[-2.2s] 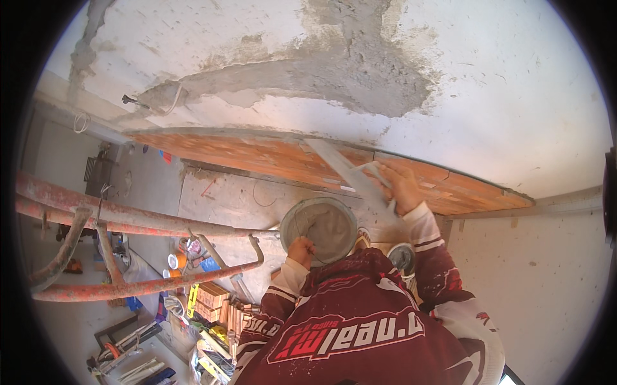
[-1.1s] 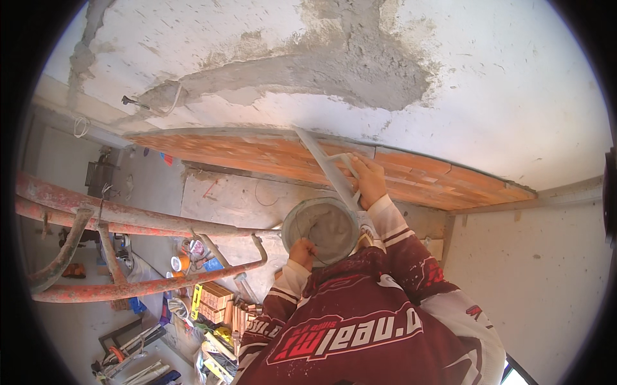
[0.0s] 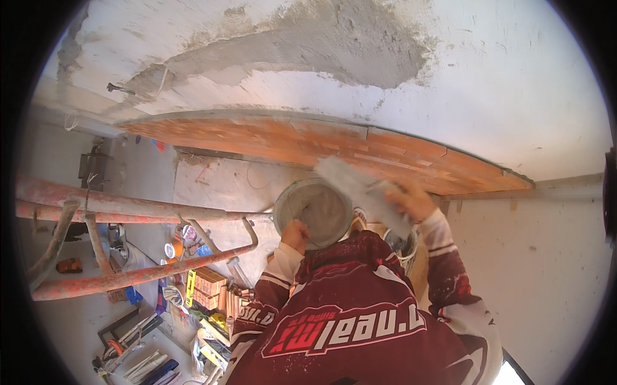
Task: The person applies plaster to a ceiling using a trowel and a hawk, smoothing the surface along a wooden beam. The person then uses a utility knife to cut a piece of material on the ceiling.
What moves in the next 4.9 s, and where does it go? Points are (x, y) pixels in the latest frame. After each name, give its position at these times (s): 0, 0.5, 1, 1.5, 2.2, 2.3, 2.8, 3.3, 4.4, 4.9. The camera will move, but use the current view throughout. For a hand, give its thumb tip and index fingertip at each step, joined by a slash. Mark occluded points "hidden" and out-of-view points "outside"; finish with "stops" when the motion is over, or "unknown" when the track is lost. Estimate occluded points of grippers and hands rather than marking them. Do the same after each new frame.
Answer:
metal plastering trowel: (364, 193) (334, 206) (345, 211) (358, 209) (373, 182) (377, 172) (392, 161) (408, 161) (457, 169) (462, 172)
grey bucket of plaster: (313, 213) (315, 213) (314, 210) (318, 207) (320, 207) stops
right hand: (391, 192)/(387, 183) (339, 212)/(339, 210) (355, 217)/(354, 205) (365, 218)/(363, 206) (396, 190)/(395, 180) (402, 177)/(400, 169) (417, 146)/(408, 148) (438, 145)/(427, 150) (484, 155)/(475, 162) (489, 159)/(482, 169)

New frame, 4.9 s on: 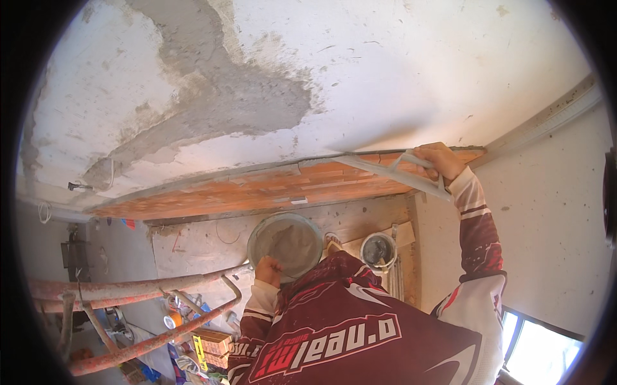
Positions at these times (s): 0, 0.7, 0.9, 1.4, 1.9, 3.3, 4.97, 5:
metal plastering trowel: (395, 173) (326, 201) (329, 202) (326, 201) (375, 189) (311, 246) (332, 186) (333, 185)
right hand: (419, 150)/(415, 162) (352, 188)/(344, 189) (355, 188)/(347, 189) (353, 188)/(345, 189) (404, 174)/(397, 178) (322, 249)/(320, 239) (351, 162)/(348, 168) (351, 162)/(349, 167)

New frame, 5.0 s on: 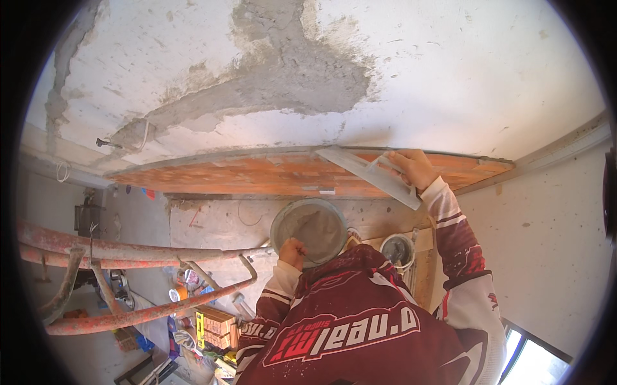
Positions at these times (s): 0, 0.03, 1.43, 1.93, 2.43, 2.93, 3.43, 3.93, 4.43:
metal plastering trowel: (371, 175) (373, 175) (370, 180) (372, 211) (327, 230) (343, 230) (353, 216) (376, 178) (384, 173)
right hand: (393, 154)/(388, 160) (394, 154)/(389, 160) (396, 161)/(388, 166) (394, 198)/(391, 194) (330, 234)/(333, 227) (354, 235)/(353, 225) (375, 221)/(375, 211) (399, 162)/(393, 164) (410, 153)/(401, 159)

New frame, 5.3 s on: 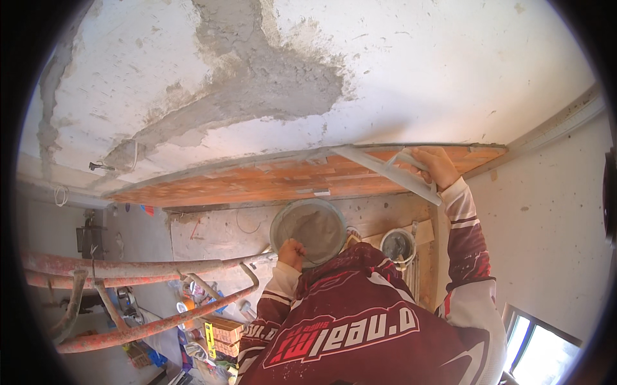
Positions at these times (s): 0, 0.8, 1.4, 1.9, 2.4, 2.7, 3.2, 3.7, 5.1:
metal plastering trowel: (389, 172) (334, 196) (334, 191) (375, 182) (368, 184) (400, 181) (340, 196) (386, 183) (345, 231)
grey bucket of plaster: (308, 232) (310, 234) (309, 235) (308, 236) (309, 234) (310, 234) (312, 233) (310, 232) (321, 229)
left hand: (298, 243)/(294, 245) (298, 246)/(296, 247) (297, 246)/(294, 248) (297, 247)/(293, 248) (294, 245)/(293, 248) (298, 245)/(295, 247) (299, 244)/(297, 246) (299, 245)/(297, 246) (314, 242)/(311, 242)
right hand: (418, 151)/(408, 156) (357, 182)/(350, 181) (360, 180)/(355, 177) (406, 170)/(397, 170) (397, 173)/(391, 174) (431, 171)/(423, 172) (366, 184)/(361, 180) (417, 175)/(411, 173) (354, 237)/(354, 228)

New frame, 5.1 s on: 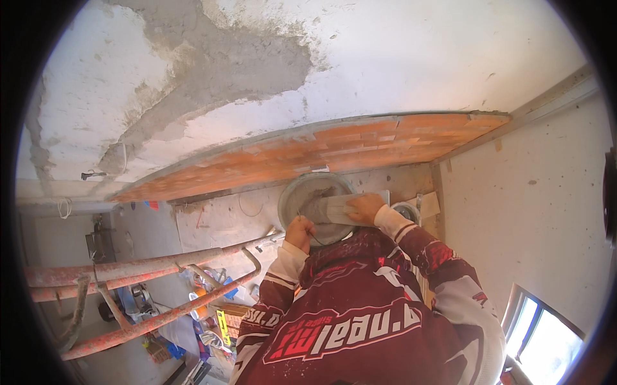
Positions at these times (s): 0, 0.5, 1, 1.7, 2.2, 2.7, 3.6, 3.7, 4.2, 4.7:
metal plastering trowel: (340, 209) (361, 207) (369, 217) (377, 180) (410, 151) (434, 133) (467, 115) (469, 114) (484, 110) (485, 110)
grey bucket of plaster: (314, 208) (327, 195) (334, 198) (315, 196) (317, 199) (318, 205) (314, 207) stops
left hand: (308, 222)/(305, 223) (317, 197)/(312, 198) (326, 190)/(321, 191) (309, 191)/(306, 192) (305, 200)/(304, 201) (306, 207)/(304, 209) (302, 213)/(300, 212) (302, 213)/(300, 213) (302, 216)/(300, 217) (303, 217)/(301, 218)
right hand: (350, 214)/(350, 205) (372, 216)/(372, 203) (379, 231)/(383, 218) (399, 202)/(406, 187) (431, 141)/(429, 125) (450, 109)/(445, 104) (483, 92)/(476, 90) (487, 91)/(480, 88) (498, 84)/(497, 88) (495, 83)/(495, 88)

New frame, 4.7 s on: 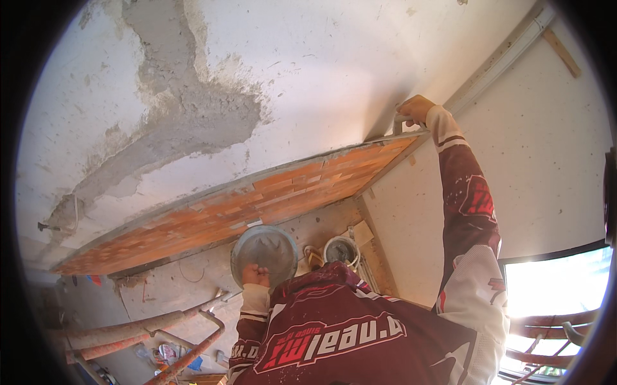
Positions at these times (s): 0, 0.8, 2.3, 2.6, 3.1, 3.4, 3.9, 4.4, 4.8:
metal plastering trowel: (396, 134) (393, 140) (416, 162) (419, 158) (403, 159) (382, 168) (383, 171) (368, 184) (327, 199)
left hand: (255, 264)/(253, 267) (254, 264)/(253, 267) (248, 263)/(246, 265) (244, 264)/(242, 266) (248, 263)/(246, 262) (252, 260)/(251, 261) (247, 260)/(246, 259) (245, 259)/(242, 260) (251, 260)/(247, 262)
right hand: (401, 110)/(402, 114) (404, 119)/(398, 118) (409, 172)/(414, 159) (405, 169)/(409, 155) (393, 173)/(396, 160) (379, 186)/(381, 171) (372, 184)/(376, 170) (354, 202)/(358, 186) (324, 222)/(327, 205)

